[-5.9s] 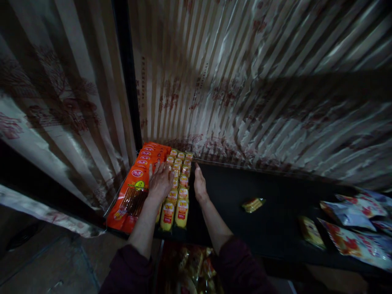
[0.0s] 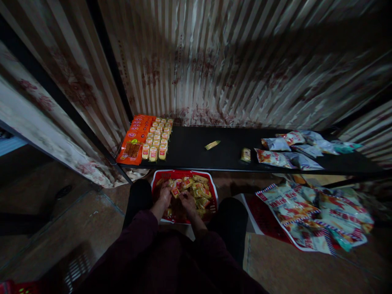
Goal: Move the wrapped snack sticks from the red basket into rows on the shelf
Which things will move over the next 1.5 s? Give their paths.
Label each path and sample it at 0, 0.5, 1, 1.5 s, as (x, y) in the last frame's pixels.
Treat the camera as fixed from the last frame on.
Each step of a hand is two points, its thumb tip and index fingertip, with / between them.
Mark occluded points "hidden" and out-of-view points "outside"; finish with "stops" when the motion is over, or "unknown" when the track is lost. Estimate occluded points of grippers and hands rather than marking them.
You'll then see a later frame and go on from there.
right hand: (180, 194)/(181, 195) (180, 194)/(181, 194) (183, 191)/(184, 189) (184, 192)/(184, 188)

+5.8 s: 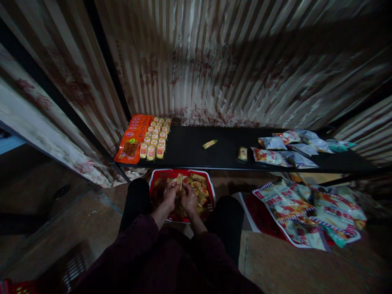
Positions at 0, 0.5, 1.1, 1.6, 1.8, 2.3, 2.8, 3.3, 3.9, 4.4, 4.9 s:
yellow wrapped snack with red label: (179, 183) (182, 181) (182, 174) (182, 160) (179, 157) (177, 151) (178, 138) (179, 129) (178, 124) stops
right hand: (184, 191)/(182, 184) (184, 187)/(183, 183) (185, 180)/(184, 175) (184, 165)/(184, 163) (180, 163)/(180, 160) (178, 156)/(178, 153) (179, 142)/(180, 141) (180, 132)/(181, 131) (179, 128)/(180, 127) (178, 127)/(178, 125) (178, 127)/(178, 122)

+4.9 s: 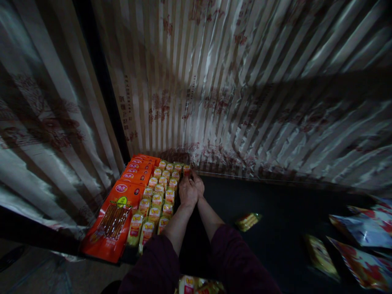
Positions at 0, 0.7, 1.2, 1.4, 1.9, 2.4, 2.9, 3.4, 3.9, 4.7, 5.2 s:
left hand: (189, 180)/(190, 176) (190, 181)/(191, 178) (192, 190)/(192, 185) (196, 203)/(198, 196) (202, 287)/(203, 260) outside outside outside outside outside outside
right hand: (190, 179)/(189, 170) (190, 180)/(189, 172) (193, 189)/(191, 180) (195, 201)/(191, 191) (199, 267)/(189, 248) outside outside outside outside outside unknown

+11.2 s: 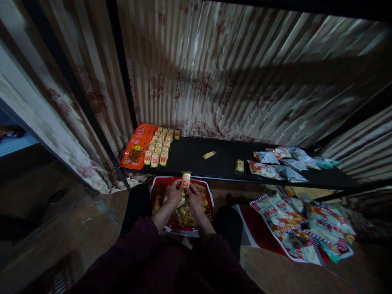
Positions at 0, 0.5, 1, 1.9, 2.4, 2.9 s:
yellow wrapped snack with red label: (186, 180) (185, 173) (184, 163) (182, 149) (180, 142) (180, 140)
left hand: (182, 187)/(183, 181) (182, 181)/(183, 176) (179, 170)/(181, 166) (179, 155)/(180, 151) (179, 147)/(180, 145) (179, 144)/(180, 142)
right hand: (187, 187)/(186, 182) (186, 179)/(185, 175) (185, 168)/(185, 166) (183, 154)/(182, 153) (181, 147)/(181, 147) (181, 145)/(180, 144)

